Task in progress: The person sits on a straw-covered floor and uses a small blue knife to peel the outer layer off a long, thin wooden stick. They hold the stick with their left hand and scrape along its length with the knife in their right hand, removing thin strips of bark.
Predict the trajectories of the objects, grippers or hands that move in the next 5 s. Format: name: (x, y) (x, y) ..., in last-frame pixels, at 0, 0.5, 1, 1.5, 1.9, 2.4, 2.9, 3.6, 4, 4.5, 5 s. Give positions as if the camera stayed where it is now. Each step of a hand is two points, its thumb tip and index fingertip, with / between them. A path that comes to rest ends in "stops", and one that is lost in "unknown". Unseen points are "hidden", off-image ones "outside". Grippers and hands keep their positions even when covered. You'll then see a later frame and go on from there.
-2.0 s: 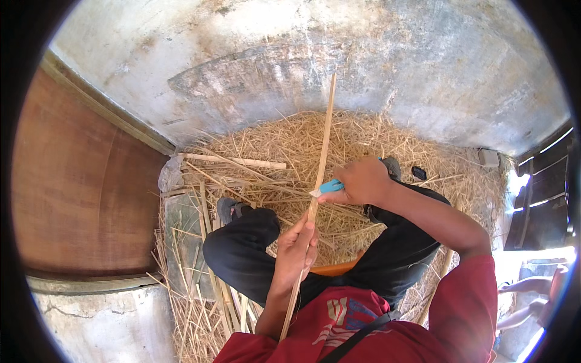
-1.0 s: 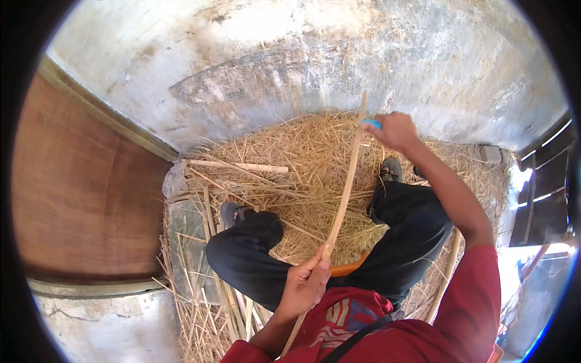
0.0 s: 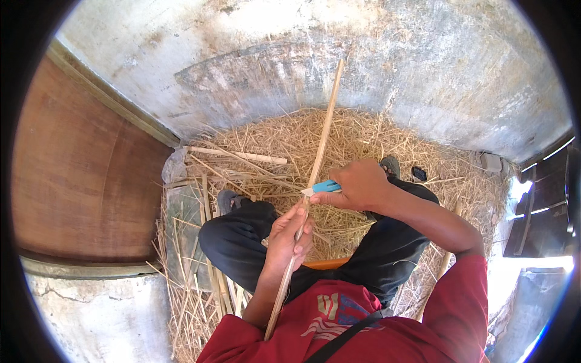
long thin wooden stick: (307, 200) (306, 195) (313, 209) (333, 224) (289, 212) (292, 200) (299, 200) (297, 201) (299, 200) (326, 219) (355, 231)
small blue utility knife: (326, 187) (329, 169) (347, 136) (390, 100) (362, 135) (312, 201) (314, 202) (317, 178) (321, 172) (376, 107) hidden
left hand: (299, 210)/(309, 196) (300, 206)/(309, 190) (303, 229)/(313, 211) (309, 278)/(318, 258) (278, 247)/(288, 230) (281, 221)/(294, 205) (287, 222)/(300, 208) (285, 221)/(301, 207) (285, 221)/(302, 208) (303, 255)/(320, 240) (309, 291)/(322, 275)
right hand: (317, 205)/(348, 190) (320, 187)/(351, 163) (333, 150)/(363, 137) (377, 103)/(399, 106) (344, 137)/(372, 145) (302, 220)/(332, 197) (304, 221)/(334, 199) (312, 203)/(338, 172) (313, 193)/(339, 161) (359, 114)/(384, 112) (406, 86)/(420, 102)

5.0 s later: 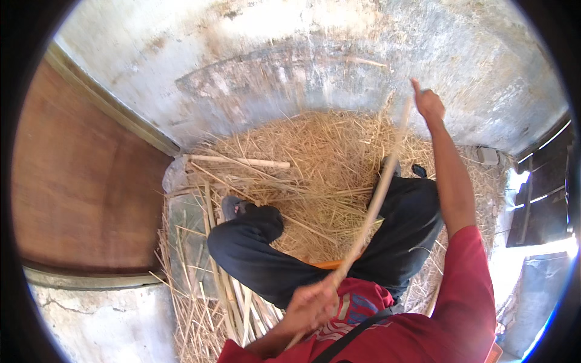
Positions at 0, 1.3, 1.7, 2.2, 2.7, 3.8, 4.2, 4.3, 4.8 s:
long thin wooden stick: (368, 225) (306, 210) (306, 201) (316, 193) (311, 193) (309, 209) (301, 198) (301, 199) (322, 200)
small blue utility knife: hidden (323, 199) (324, 178) (334, 178) (333, 160) (377, 125) (337, 174) (332, 181) (348, 133)
left hand: (327, 287)/(338, 271) (302, 232)/(303, 212) (303, 228)/(305, 211) (310, 226)/(311, 206) (305, 224)/(306, 205) (301, 247)/(307, 229) (295, 221)/(301, 203) (295, 220)/(301, 202) (312, 229)/(313, 208)
right hand: (405, 86)/(419, 101) (314, 219)/(344, 196) (319, 178)/(343, 156) (326, 196)/(353, 174) (324, 176)/(353, 155) (364, 127)/(390, 135) (329, 197)/(355, 176) (326, 202)/(352, 180) (331, 155)/(359, 149)

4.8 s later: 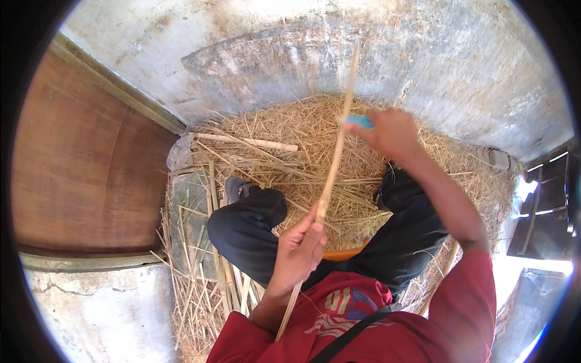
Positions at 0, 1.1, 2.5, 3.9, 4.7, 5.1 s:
long thin wooden stick: (327, 192) (317, 188) (302, 190) (322, 178) (334, 188) (363, 212)
small blue utility knife: (360, 122) (338, 171) (359, 132) (357, 114) (369, 108) (421, 80)
left hand: (315, 222)/(317, 199) (313, 218)/(311, 196) (295, 214)/(302, 194) (307, 217)/(315, 191) (317, 234)/(324, 209) (322, 287)/(331, 264)
right hand: (340, 144)/(371, 139) (330, 189)/(360, 169) (350, 139)/(376, 141) (337, 139)/(365, 126) (355, 122)/(381, 109) (409, 73)/(422, 90)

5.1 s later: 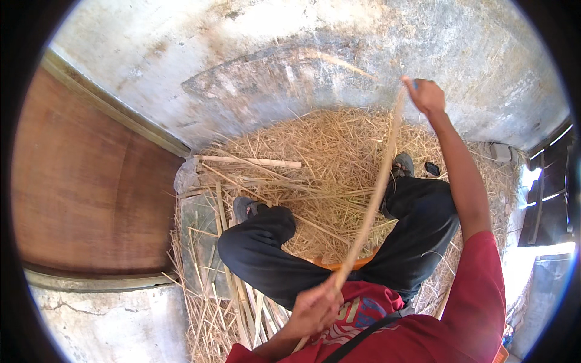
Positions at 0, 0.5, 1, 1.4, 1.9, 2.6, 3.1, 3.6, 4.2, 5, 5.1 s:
long thin wooden stick: (368, 221) (324, 203) (319, 194) (325, 198) (353, 213) (314, 198) (331, 197) (335, 200) (360, 217) (305, 197) (305, 196)
small blue utility knife: (415, 85) (361, 150) (342, 170) (348, 134) (390, 94) (343, 161) (355, 134) (363, 129) (405, 87) (339, 170) (346, 166)
left hand: (332, 297)/(340, 274) (314, 241)/(318, 220) (313, 231)/(311, 207) (318, 239)/(316, 214) (332, 274)/(334, 248) (309, 230)/(313, 210) (318, 231)/(328, 213) (324, 241)/(336, 222) (331, 293)/(342, 278) (303, 228)/(306, 207) (304, 227)/(305, 206)
right hand: (402, 80)/(417, 95) (350, 161)/(380, 156) (333, 192)/(363, 164) (338, 155)/(367, 134) (378, 99)/(401, 99) (336, 171)/(362, 161) (337, 153)/(367, 143) (353, 136)/(379, 125) (399, 84)/(417, 92) (329, 187)/(360, 173) (332, 186)/(361, 169)

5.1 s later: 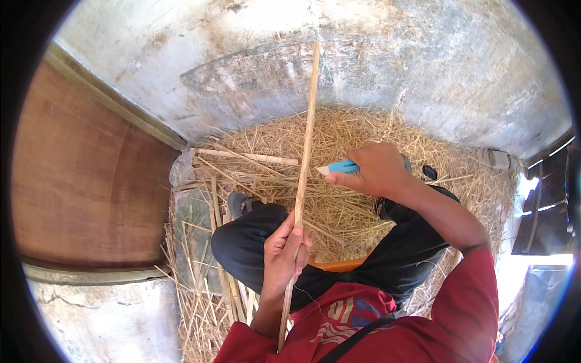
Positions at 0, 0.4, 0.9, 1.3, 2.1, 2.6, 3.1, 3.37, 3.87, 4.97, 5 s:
long thin wooden stick: (300, 197) (318, 196) (335, 199) (358, 215) (310, 202) (324, 199) (341, 211) (339, 211) (338, 207) (327, 208) (322, 206)
small blue utility knife: (343, 167) (343, 150) (367, 109) (403, 93) (328, 186) (352, 130) (378, 99) (373, 131) (375, 101) (353, 151) (345, 166)
left hand: (298, 228)/(299, 207) (312, 237)/(311, 212) (325, 253)/(324, 226) (334, 278)/(335, 251) (309, 239)/(305, 214) (319, 247)/(312, 223) (329, 263)/(325, 237) (328, 263)/(325, 238) (327, 255)/(322, 229) (324, 256)/(320, 230) (320, 250)/(316, 225)
right hand: (328, 188)/(358, 170) (330, 170)/(361, 151) (355, 119)/(382, 116) (392, 95)/(412, 100) (322, 209)/(353, 182) (337, 151)/(369, 139) (364, 107)/(391, 116) (361, 135)/(384, 140) (355, 120)/(382, 126) (351, 144)/(378, 147) (341, 168)/(369, 162)

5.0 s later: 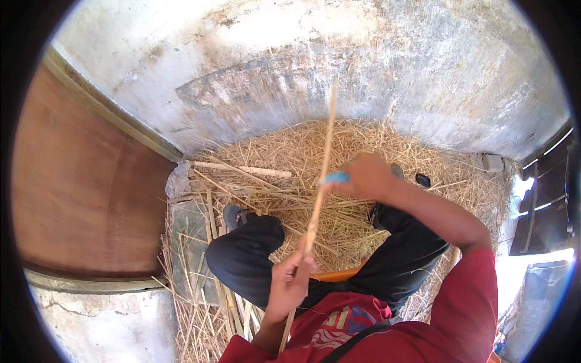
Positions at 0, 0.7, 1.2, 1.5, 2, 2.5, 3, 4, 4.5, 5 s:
long thin wooden stick: (314, 218) (306, 211) (335, 227) (359, 242) (298, 207) (305, 208) (308, 209) (324, 220) (333, 236) (332, 211)
small blue utility knife: (337, 178) (328, 150) (375, 109) (414, 107) (335, 175) (325, 187) (327, 193) (358, 119) (363, 118) (369, 116)
left hand: (312, 261)/(308, 236) (307, 266)/(301, 240) (318, 287)/(315, 261) (323, 304)/(325, 280) (291, 245)/(298, 226) (294, 248)/(306, 230) (296, 249)/(308, 232) (308, 277)/(319, 258) (306, 304)/(316, 287) (318, 259)/(322, 240)
right hand: (332, 181)/(361, 174) (324, 152)/(351, 139) (357, 114)/(380, 125) (399, 96)/(415, 121) (323, 196)/(353, 178) (317, 192)/(346, 176) (319, 208)/(348, 185) (347, 122)/(371, 123) (413, 94)/(422, 118) (351, 111)/(355, 128)

